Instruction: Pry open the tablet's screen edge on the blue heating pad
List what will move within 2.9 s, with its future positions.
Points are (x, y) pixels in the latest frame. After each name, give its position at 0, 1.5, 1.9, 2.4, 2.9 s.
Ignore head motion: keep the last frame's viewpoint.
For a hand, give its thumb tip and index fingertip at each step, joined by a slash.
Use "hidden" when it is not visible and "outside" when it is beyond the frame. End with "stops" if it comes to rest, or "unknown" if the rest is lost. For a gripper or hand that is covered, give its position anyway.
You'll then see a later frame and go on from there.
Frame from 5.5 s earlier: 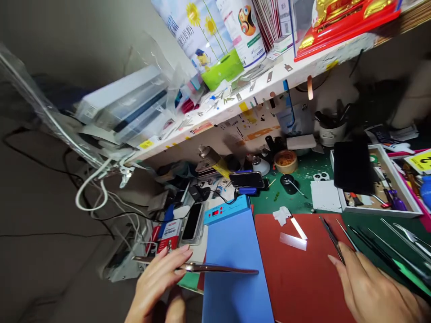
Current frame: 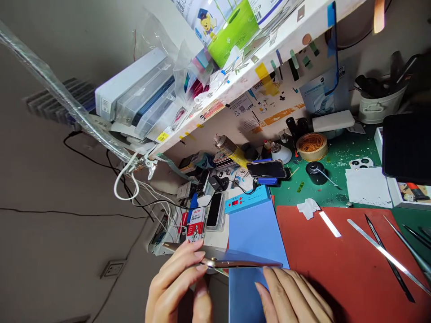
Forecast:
thin gold-edged tablet: (222, 262) (220, 254) (219, 253) (218, 250) (212, 250)
left hand: (195, 274)/(204, 269) (203, 268)/(209, 262) (205, 265)/(210, 259) (207, 262)/(212, 255) (213, 262)/(212, 255)
right hand: (266, 277)/(266, 271) (283, 284)/(271, 268) (283, 280)/(273, 269) (275, 271)/(268, 264) (293, 284)/(292, 269)

